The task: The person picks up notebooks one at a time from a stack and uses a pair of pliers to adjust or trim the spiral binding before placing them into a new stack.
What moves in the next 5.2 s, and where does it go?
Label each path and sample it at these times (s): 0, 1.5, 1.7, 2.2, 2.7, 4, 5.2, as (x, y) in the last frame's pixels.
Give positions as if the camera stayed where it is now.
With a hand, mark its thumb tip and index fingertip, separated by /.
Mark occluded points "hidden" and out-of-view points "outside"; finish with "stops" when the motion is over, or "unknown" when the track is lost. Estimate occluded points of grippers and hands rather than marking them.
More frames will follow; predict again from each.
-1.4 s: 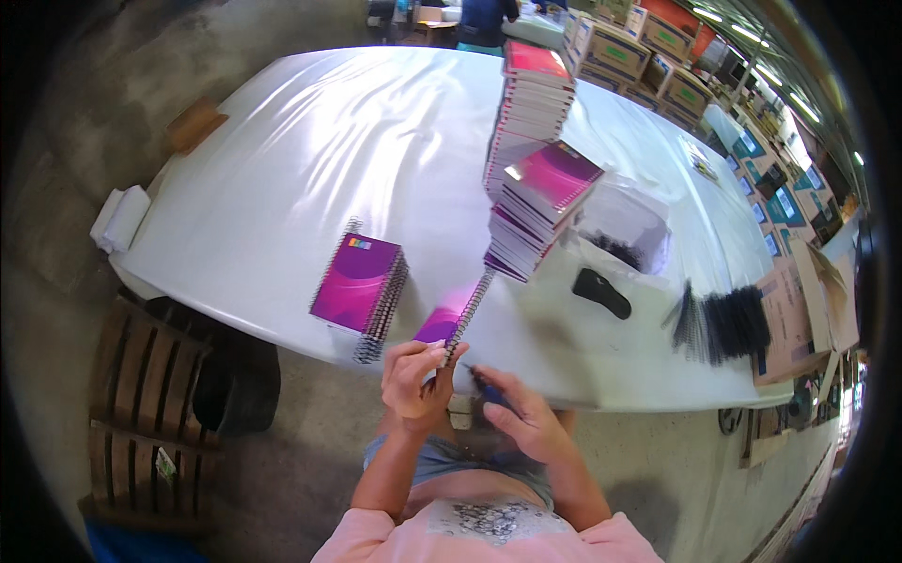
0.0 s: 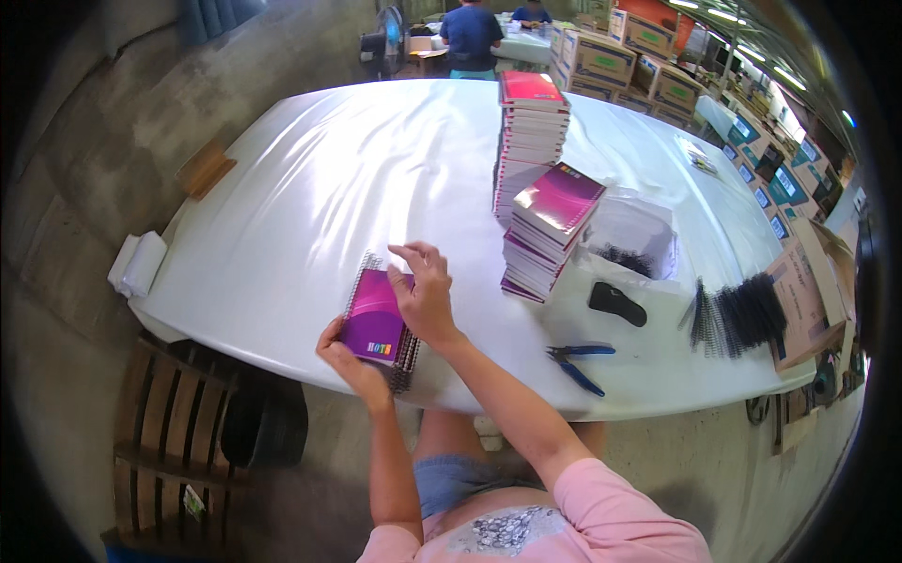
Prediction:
purple notebook: (560, 197) (515, 379) (501, 381) stops
black rubber pad: (617, 303) (617, 303) (617, 303) (617, 303) (617, 303) (589, 298) (544, 366)
black spiral coil: hidden (700, 303) (705, 297) (661, 326) (578, 371) (578, 396) (558, 393)
left hand: (331, 341)/(338, 324) (553, 382)/(519, 368) (544, 377)/(516, 372) (544, 380)/(519, 378) (548, 372)/(521, 370) (536, 390)/(507, 370) (531, 391)/(503, 371)
right hand: (398, 266)/(398, 248) (695, 305)/(709, 296) (711, 300)/(711, 295) (643, 350)/(638, 324) (568, 374)/(564, 365) (599, 321)/(590, 300) (552, 378)/(541, 371)

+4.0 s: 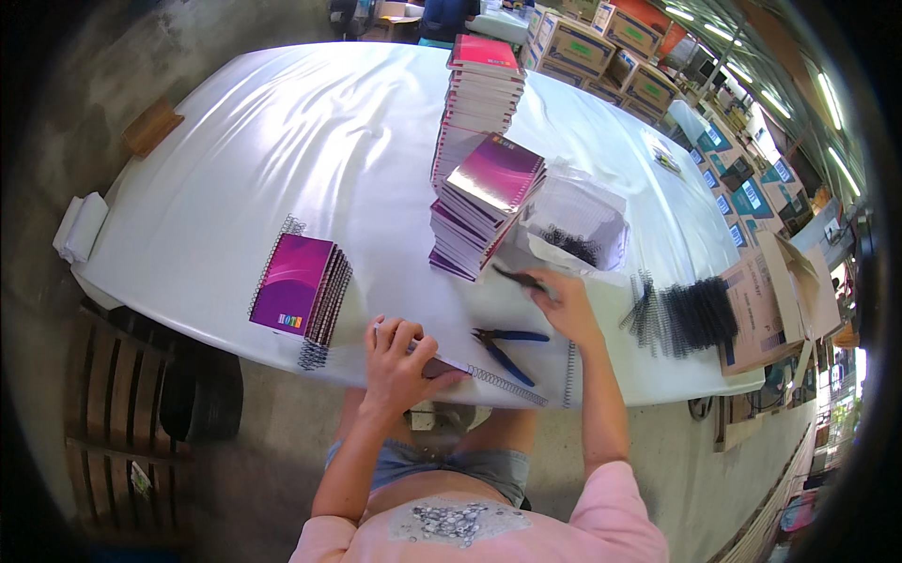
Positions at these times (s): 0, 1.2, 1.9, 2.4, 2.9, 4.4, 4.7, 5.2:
purple notebook: (426, 360) (425, 359) (431, 352) (429, 354) (423, 331) (287, 337) (258, 304) (292, 295)
black rubber pad: (524, 280) (466, 350) (466, 333) (472, 294) (586, 306) stops
black spiral coil: (505, 384) (482, 379) (450, 356) (441, 350) (435, 322) (280, 300) (277, 289) (323, 324)
left hand: (459, 374)/(428, 351) (454, 374)/(424, 352) (444, 358)/(389, 314) (434, 349)/(386, 316) (414, 345)/(373, 325) (240, 354)/(225, 342) (227, 286)/(209, 271) (292, 276)/(281, 228)
right hand: (533, 305)/(526, 282) (476, 363)/(465, 355) (452, 352)/(426, 334) (499, 310)/(484, 284) (501, 364)/(507, 332) (366, 309)/(379, 211) (310, 245)/(304, 182) (306, 260)/(318, 223)

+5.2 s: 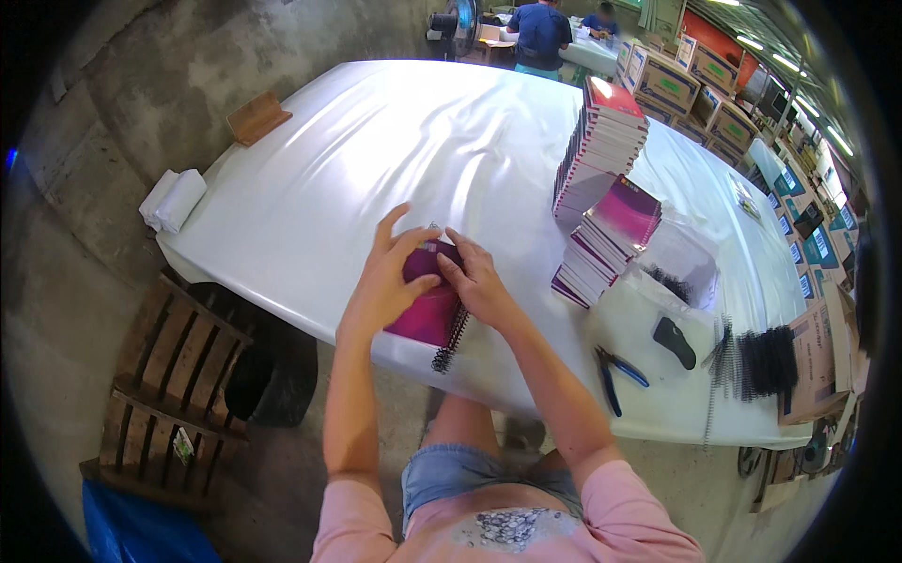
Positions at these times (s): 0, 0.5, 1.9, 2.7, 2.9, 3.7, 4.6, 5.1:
purple notebook: (624, 211) (624, 211) (574, 322) (548, 374) (548, 383) (544, 373) stops
black spiral coil: (457, 329) (459, 320) (462, 303) stops
black spiral coil: (709, 411) (709, 411) (709, 411) (718, 398) (708, 401) (619, 385) (613, 386) (615, 396)
left hand: (431, 281)/(428, 234) (412, 294)/(411, 283) (447, 454)/(435, 446) (571, 387)/(557, 367) (585, 394)/(560, 380) (585, 395)/(557, 374) (582, 397)/(560, 377) (573, 391)/(559, 375)
right hand: (441, 268)/(453, 235) (469, 242)/(453, 245) (601, 349)/(639, 282) (700, 398)/(720, 388) (698, 413)/(710, 397) (606, 392)/(610, 377) (597, 397)/(601, 383) (599, 401)/(593, 382)

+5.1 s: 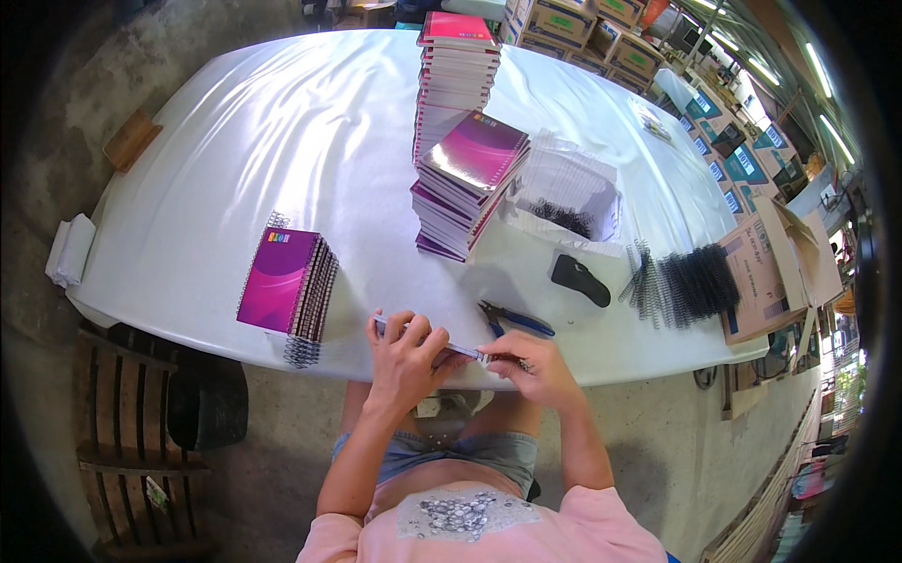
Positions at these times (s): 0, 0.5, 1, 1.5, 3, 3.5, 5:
purple notebook: (428, 342) (432, 355) (436, 356) (425, 356) (444, 335) (428, 321) (341, 318)
blue-handled pliers: (506, 320) (506, 320) (506, 320) (506, 320) (506, 320) (536, 318) (514, 333)
black rubber pad: (579, 280) (569, 276) (534, 359) (460, 376) (580, 274) stops
black spiral coil: (503, 362) (500, 376) (484, 373) (490, 382) (451, 317) (435, 304) (315, 294)
left hand: (463, 357)/(441, 344) (462, 367)/(430, 345) (461, 367)/(431, 341) (454, 361)/(424, 338) (412, 322)/(384, 299) (407, 326)/(349, 293) (275, 354)/(239, 345)
right hand: (493, 365)/(483, 344) (560, 306)/(561, 276) (501, 373)/(485, 364) (490, 348)/(454, 340) (584, 298)/(583, 267) (522, 333)/(536, 300) (387, 318)/(401, 254)

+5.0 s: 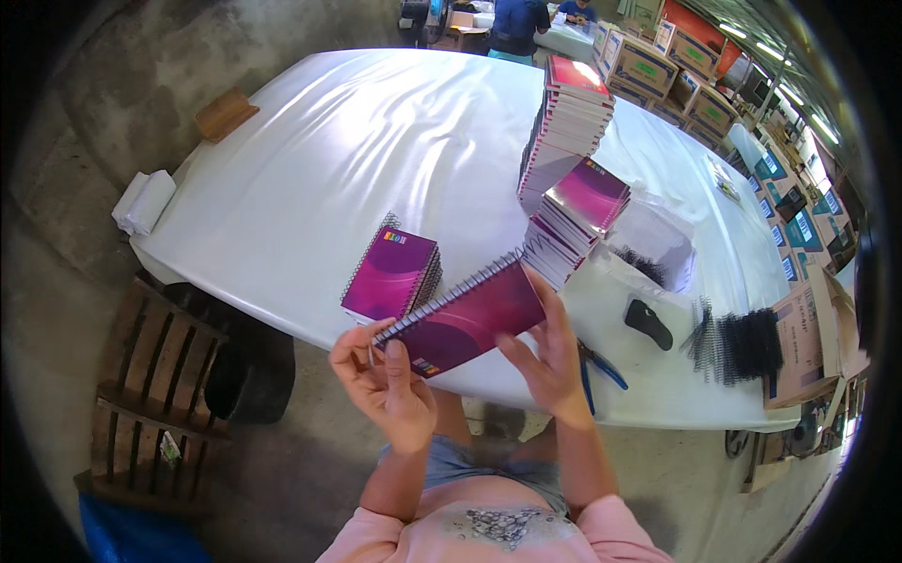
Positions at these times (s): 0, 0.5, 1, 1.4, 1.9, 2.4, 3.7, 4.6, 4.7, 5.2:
purple notebook: (462, 321) (394, 274) stops
purple notebook: (588, 196) (588, 196) (588, 196) (592, 199) (606, 254) (524, 368) (519, 356) (520, 352) (520, 354) (525, 364)
black spiral coil: (454, 294) (368, 250) (369, 245) (363, 255) stops
left hand: (393, 342)/(358, 326) (350, 295)/(344, 283) (345, 289)/(341, 279) (348, 325)/(319, 306) (552, 365)/(539, 342) (546, 387)/(541, 361) (559, 372)/(535, 358) (562, 377)/(539, 355) (558, 375)/(537, 353) (552, 381)/(529, 353)
right hand: (502, 329)/(524, 275) (406, 260)/(413, 227) (415, 244)/(439, 214) (608, 213)/(646, 195) (639, 286)/(697, 234) (660, 320)/(686, 302) (585, 371)/(581, 358) (578, 382)/(573, 358) (581, 378)/(575, 358) (649, 340)/(650, 315)

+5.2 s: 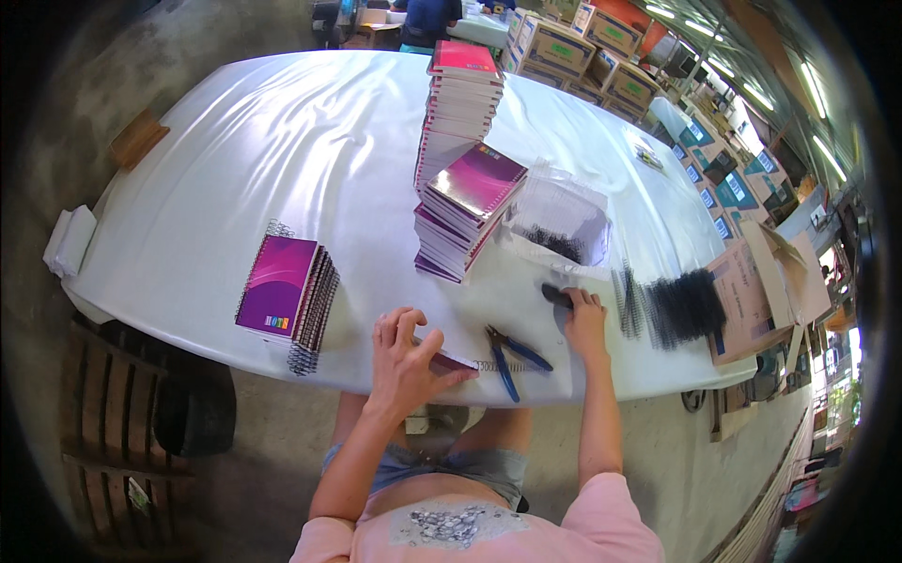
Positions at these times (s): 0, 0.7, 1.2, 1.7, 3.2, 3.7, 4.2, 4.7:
black rubber pad: (562, 297) (482, 356) (475, 352) (480, 362) (494, 287) (497, 280) (473, 374) (421, 344)
black spiral coil: (510, 366) (510, 380) (495, 386) (496, 384) (496, 350) (483, 384) (464, 376) (464, 372)
left hand: (464, 373)/(433, 348) (456, 370)/(433, 346) (454, 371)/(425, 346) (453, 360)/(419, 333) (446, 353)/(414, 337) (454, 376)/(411, 337) (449, 373)/(396, 333) (447, 369)/(397, 328)
right hand: (569, 315)/(566, 290) (501, 353)/(479, 346) (485, 356)/(465, 346) (483, 357)/(471, 343) (432, 353)/(443, 345) (504, 301)/(512, 282) (472, 363)/(458, 351) (450, 354)/(426, 341)

